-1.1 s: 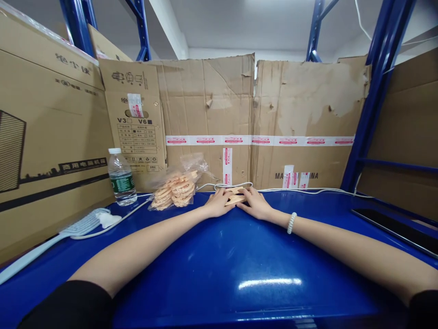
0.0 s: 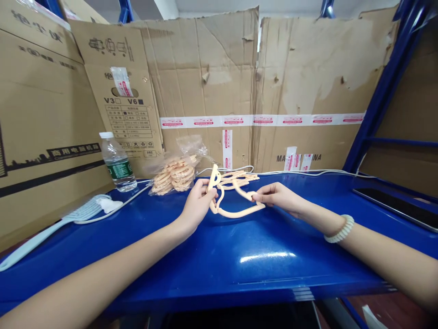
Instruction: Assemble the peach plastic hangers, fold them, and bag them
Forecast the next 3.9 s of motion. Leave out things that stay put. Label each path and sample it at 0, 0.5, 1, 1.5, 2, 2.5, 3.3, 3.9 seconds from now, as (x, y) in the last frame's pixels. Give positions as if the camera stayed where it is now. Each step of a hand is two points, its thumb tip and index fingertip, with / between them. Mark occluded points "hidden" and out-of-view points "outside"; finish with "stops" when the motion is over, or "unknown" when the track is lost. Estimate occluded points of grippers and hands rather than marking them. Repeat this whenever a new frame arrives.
peach folding hanger: (229, 200) (234, 215) (231, 230) (227, 242) (228, 242) (218, 217) (230, 215) (233, 208)
peach hanger arm piece: hidden (267, 189) (270, 200) (279, 232) (294, 200) (270, 197) stops
left hand: (218, 189)/(216, 184) (240, 202)/(240, 203) (243, 213)/(248, 219) (242, 217)/(236, 230) (245, 217)/(241, 231) (229, 200)/(235, 195) (231, 191)/(240, 198) (237, 199)/(236, 205)
right hand: (251, 196)/(254, 200) (249, 206)/(252, 201) (251, 209)/(247, 211) (254, 223)/(251, 223) (266, 196)/(256, 202) (272, 198)/(265, 188) (243, 240)/(233, 237) (248, 222)/(247, 224)

